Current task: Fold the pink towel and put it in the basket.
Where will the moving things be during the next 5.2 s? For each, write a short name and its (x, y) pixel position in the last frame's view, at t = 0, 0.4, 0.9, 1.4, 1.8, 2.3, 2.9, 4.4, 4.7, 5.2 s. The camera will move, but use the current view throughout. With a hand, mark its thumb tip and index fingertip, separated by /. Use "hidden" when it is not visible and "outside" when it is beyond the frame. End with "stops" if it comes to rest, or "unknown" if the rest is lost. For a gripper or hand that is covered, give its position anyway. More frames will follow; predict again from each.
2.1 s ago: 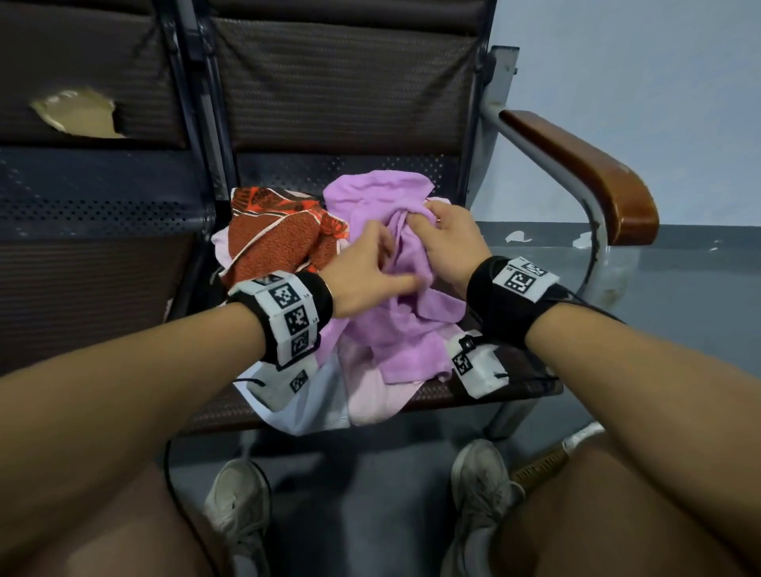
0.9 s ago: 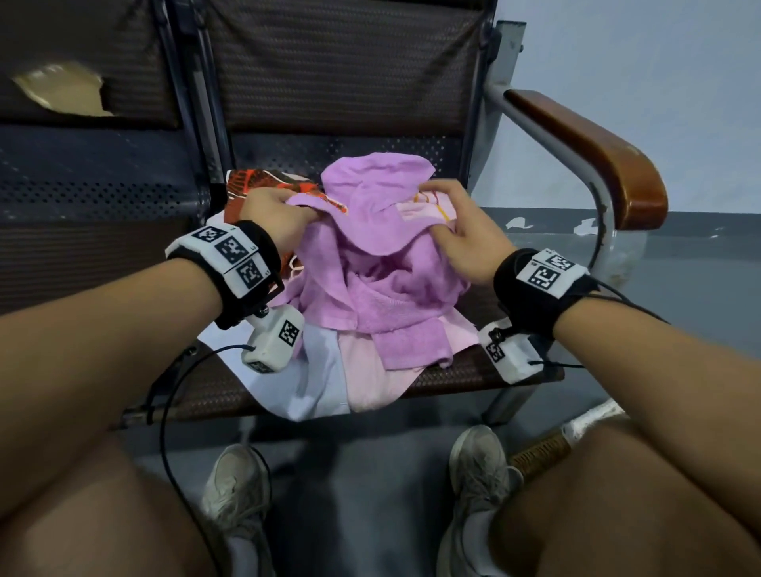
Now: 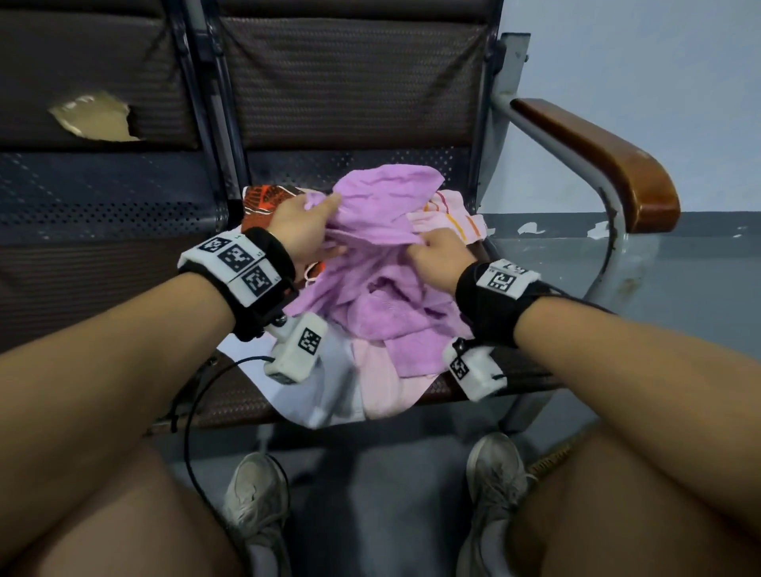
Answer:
pink towel: (375, 283) (372, 275) (381, 267) (382, 243) (382, 263) (381, 270) (381, 257) (395, 229) (416, 218) (422, 131)
left hand: (341, 195)/(343, 206) (302, 212)/(307, 223) (307, 190)/(311, 208) (277, 187)/(280, 191) (286, 209)/(284, 209) (292, 218)/(291, 216) (293, 225)/(296, 205) (417, 103)/(436, 110) (393, 132)/(399, 108) outside/(385, 6)
right hand: (411, 250)/(408, 265) (429, 282)/(454, 294) (452, 277)/(463, 291) (494, 215)/(468, 207) (490, 258)/(477, 270) (495, 268)/(466, 284) (499, 227)/(488, 240) (426, 103)/(410, 108) (444, 93)/(420, 103) (510, 12)/(491, 38)

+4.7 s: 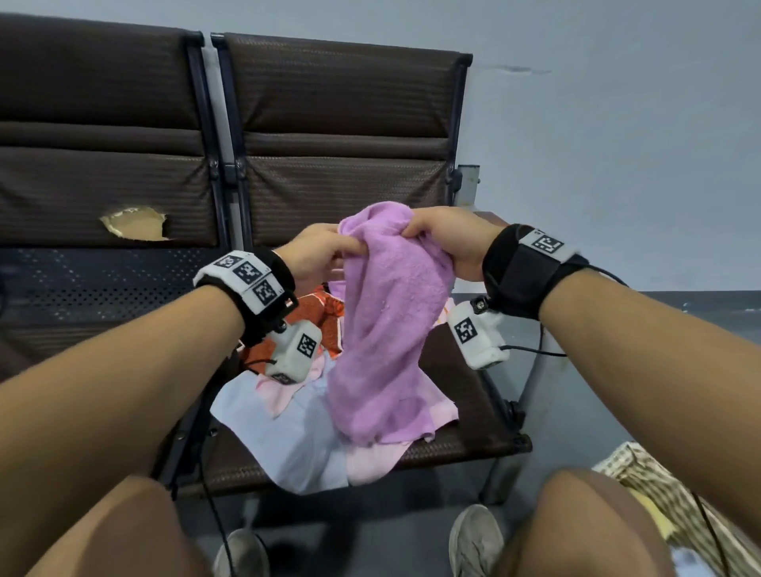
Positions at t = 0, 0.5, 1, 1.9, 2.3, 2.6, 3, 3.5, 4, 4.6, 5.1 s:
pink towel: (386, 315) (393, 248) (382, 370) (370, 367) (370, 363) (375, 376) (381, 373) (386, 369) (520, 401) outside outside
left hand: (368, 259)/(373, 241) (365, 166)/(365, 175) (336, 379)/(337, 380) (365, 373)/(358, 354) (345, 366)/(340, 368) (344, 353)/(337, 348) (354, 354)/(340, 372) (378, 323)/(373, 303) (514, 409)/(515, 381) outside outside
right hand: (402, 237)/(388, 239) (445, 184)/(434, 198) (434, 373)/(439, 377) (385, 372)/(388, 368) (406, 370)/(409, 374) (401, 364)/(411, 373) (409, 363)/(411, 371) (379, 334)/(377, 327) (522, 360)/(515, 353) outside outside

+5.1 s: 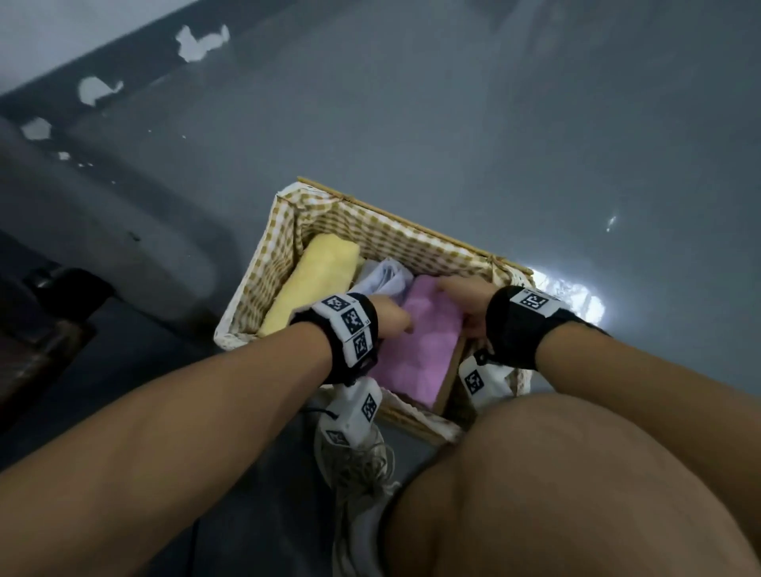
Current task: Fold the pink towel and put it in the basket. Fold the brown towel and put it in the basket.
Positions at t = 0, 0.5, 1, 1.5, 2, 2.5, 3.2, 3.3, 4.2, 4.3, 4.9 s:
pink towel: (422, 343) (379, 365) hidden hidden hidden hidden hidden hidden hidden hidden hidden
left hand: (411, 326)/(403, 329) (100, 223)/(118, 217) outside outside outside outside outside unknown
right hand: (433, 287)/(434, 295) (77, 164)/(100, 193) outside outside outside unknown

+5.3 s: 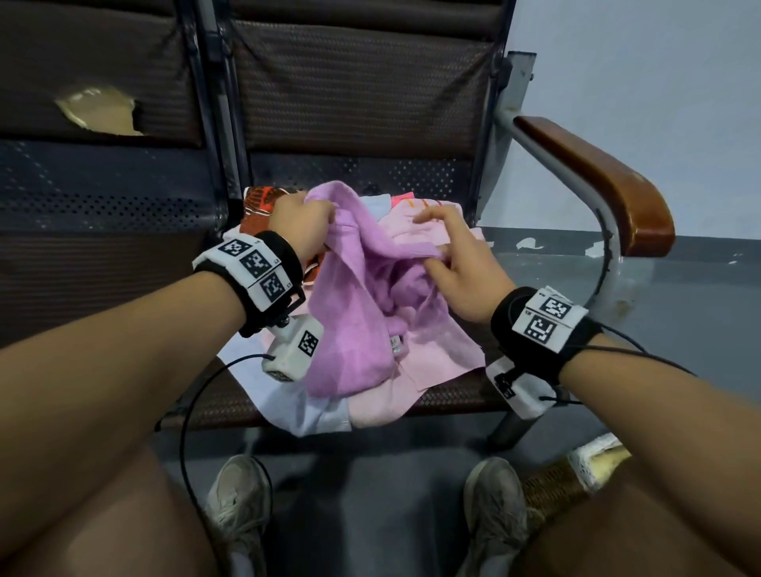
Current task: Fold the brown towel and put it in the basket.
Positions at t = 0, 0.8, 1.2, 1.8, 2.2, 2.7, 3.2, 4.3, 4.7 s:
pink towel: (363, 297) (356, 293) (350, 294) (380, 285) (370, 296) (366, 285) (377, 268) (426, 243) (435, 237)
left hand: (336, 217)/(339, 212) (289, 171)/(308, 184) (276, 183)/(285, 197) (275, 229)/(290, 218) (268, 192)/(284, 198) (270, 214)/(275, 213) (284, 209)/(268, 210) (449, 105)/(432, 158) (411, 155)/(443, 126)
right hand: (434, 257)/(419, 228) (431, 268)/(401, 275) (382, 298)/(403, 312) (464, 251)/(461, 269) (460, 315)/(463, 322) (463, 281)/(446, 280) (491, 247)/(476, 247) (447, 91)/(428, 131) (484, 152)/(452, 158)

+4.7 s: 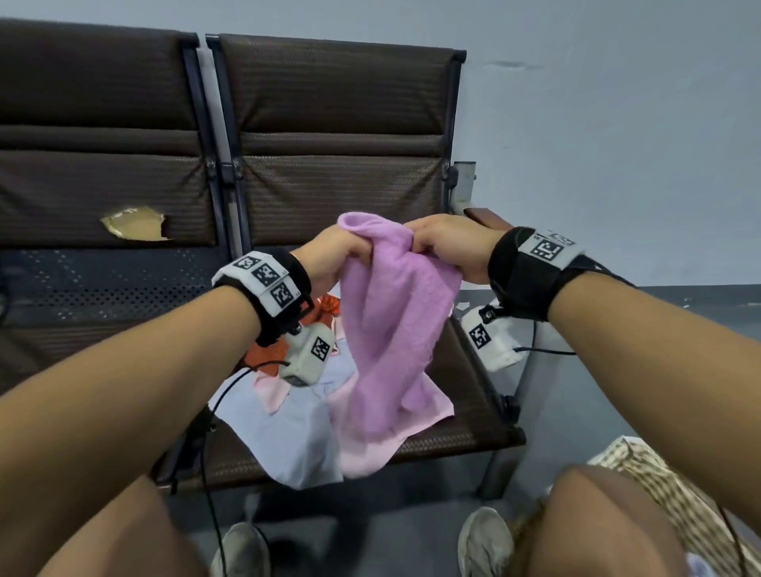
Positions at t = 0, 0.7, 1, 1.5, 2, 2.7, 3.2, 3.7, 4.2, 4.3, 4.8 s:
pink towel: (392, 315) (396, 234) (381, 355) (386, 369) (380, 368) (382, 384) (387, 385) (391, 368) (528, 402) (578, 440) (615, 524)
left hand: (370, 263)/(393, 240) (365, 201)/(371, 185) (345, 361)/(345, 363) (343, 340)/(348, 332) (352, 412)/(364, 368) (344, 363)/(340, 360) (358, 375)/(344, 388) (375, 332)/(368, 311) (508, 418)/(507, 398) (554, 443)/(545, 433) (599, 509)/(586, 503)
right hand: (419, 258)/(398, 263) (441, 213)/(428, 220) (424, 366)/(428, 370) (424, 344)/(423, 348) (395, 396)/(393, 373) (407, 367)/(410, 368) (409, 373)/(416, 375) (378, 340)/(383, 339) (548, 367)/(544, 362) (600, 405)/(595, 400) (639, 497)/(646, 508)

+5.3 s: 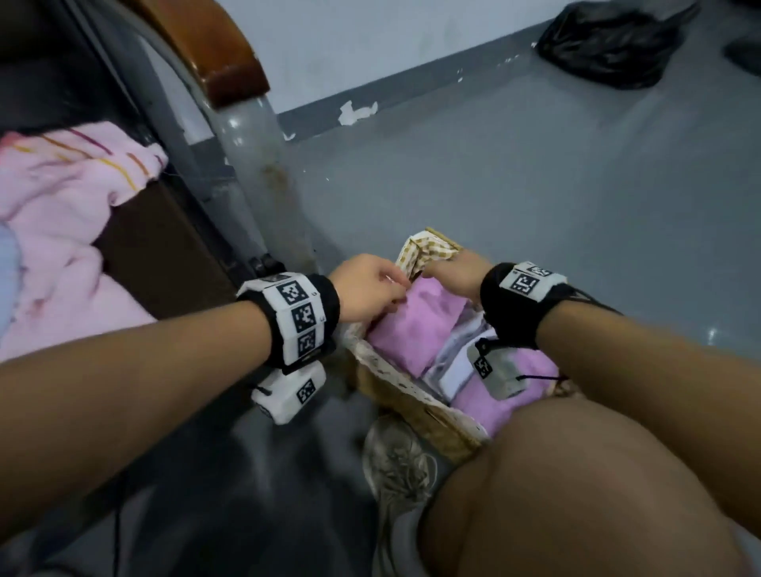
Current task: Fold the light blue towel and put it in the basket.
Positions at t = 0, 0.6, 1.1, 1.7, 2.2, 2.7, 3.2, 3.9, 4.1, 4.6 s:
left hand: (403, 292)/(410, 292) outside outside outside outside outside outside outside outside outside
right hand: (422, 269)/(432, 275) outside outside outside outside outside outside outside outside outside

